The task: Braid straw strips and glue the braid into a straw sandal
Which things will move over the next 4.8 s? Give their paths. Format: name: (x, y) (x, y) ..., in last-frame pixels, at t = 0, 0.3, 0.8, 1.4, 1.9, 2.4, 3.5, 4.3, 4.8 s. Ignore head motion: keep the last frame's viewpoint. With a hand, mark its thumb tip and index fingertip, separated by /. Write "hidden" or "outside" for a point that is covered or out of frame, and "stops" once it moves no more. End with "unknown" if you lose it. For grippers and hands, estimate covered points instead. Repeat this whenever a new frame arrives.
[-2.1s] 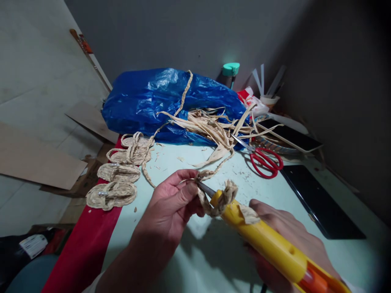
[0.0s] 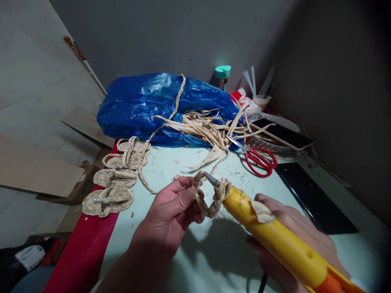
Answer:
yellow hot glue gun: (281, 243) (282, 245) (275, 245) (274, 245) (271, 242) (276, 209) (274, 186) (252, 201) (269, 212)
short braided straw piece: (209, 202) (210, 203) (211, 203) (210, 201) (208, 200) (198, 186) (271, 274) (263, 280) (278, 288)
left hand: (202, 186)/(198, 185) (204, 187)/(201, 185) (204, 186)/(198, 184) (201, 185)/(194, 181) (200, 183)/(192, 181) (193, 177)/(187, 171) (271, 240)/(245, 229) (270, 259)/(236, 233) (287, 267)/(248, 244)
right hand: (255, 236)/(266, 253) (259, 239)/(271, 255) (257, 246)/(277, 257) (257, 238)/(253, 241) (245, 236)/(258, 244) (253, 223)/(244, 218) (288, 220)/(249, 227) (269, 236)/(236, 239) (297, 263)/(239, 213)

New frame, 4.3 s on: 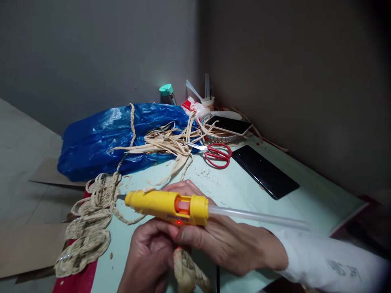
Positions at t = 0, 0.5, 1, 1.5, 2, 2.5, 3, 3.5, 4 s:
yellow hot glue gun: (170, 208) (172, 214) (172, 209) (172, 211) (172, 208) (168, 199) (183, 150) (205, 180) (207, 184)
short braided straw piece: (188, 273) (190, 276) (200, 271) (202, 271) (204, 265) (190, 263) (152, 228) (138, 220) (149, 226)
left hand: (190, 252)/(174, 238) (198, 254)/(175, 246) (190, 247)/(174, 242) (194, 244)/(181, 239) (186, 245)/(179, 239) (177, 242)/(170, 233) (140, 215)/(140, 209) (126, 208)/(127, 203) (138, 207)/(136, 207)
right hand: (169, 236)/(160, 247) (168, 253)/(154, 225) (223, 223)/(224, 209) (215, 227)/(216, 224) (212, 214)/(214, 215) (177, 219)/(166, 207) (185, 159)/(173, 161) (205, 186)/(197, 201) (208, 194)/(203, 210)

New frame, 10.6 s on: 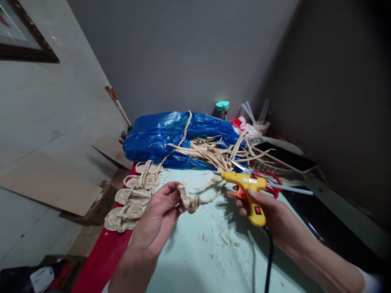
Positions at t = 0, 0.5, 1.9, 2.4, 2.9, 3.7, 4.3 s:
yellow hot glue gun: (247, 190) (248, 190) (230, 201) (232, 200) (236, 198) (235, 202) (244, 193)
short braided straw piece: (189, 201) (206, 211) (209, 208) (213, 207) (210, 210) (212, 224) (220, 206)
left hand: (186, 191)/(182, 185) (198, 199)/(194, 194) (206, 203)/(201, 199) (212, 211)/(202, 194) (212, 212)/(199, 197) (213, 217)/(205, 200) (216, 216)/(207, 197)
right hand: (245, 189)/(235, 192) (227, 206)/(228, 200) (214, 212)/(209, 206) (214, 209)/(215, 212) (220, 208)/(219, 205) (223, 229)/(222, 221) (226, 205)/(230, 206)

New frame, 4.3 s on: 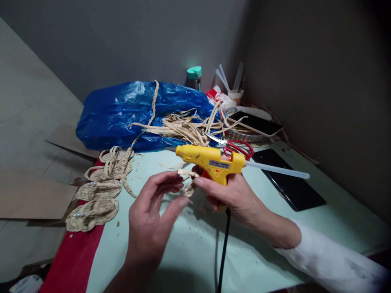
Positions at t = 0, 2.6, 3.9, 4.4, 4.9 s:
yellow hot glue gun: (213, 164) (220, 177) hidden (210, 175) (212, 169)
short braided straw piece: (188, 181) (182, 194) (164, 179) (171, 190) (192, 193)
left hand: (185, 193)/(174, 175) (177, 197)/(181, 198) (160, 182)/(160, 176) (165, 192)/(166, 184) (185, 195)/(192, 187)
right hand: (193, 179)/(199, 180) (191, 188)/(188, 176) unknown

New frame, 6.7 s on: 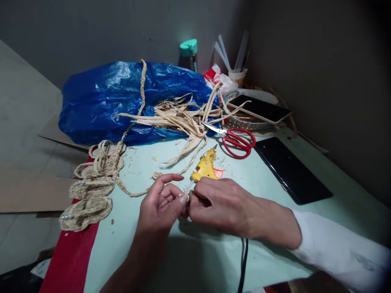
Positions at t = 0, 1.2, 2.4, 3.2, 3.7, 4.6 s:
short braided straw piece: (186, 199) (189, 200) (187, 194) (190, 202) (191, 188) (186, 188)
left hand: (188, 193)/(181, 179) (184, 197)/(171, 190) (184, 198)/(186, 191) (186, 203)/(186, 206) (178, 190)/(183, 181) (176, 190)/(179, 180)
right hand: (199, 202)/(197, 211) (189, 215)/(205, 212) (194, 190)/(200, 195) (189, 204)/(195, 204) (193, 191)/(200, 196) (195, 199)/(186, 185)

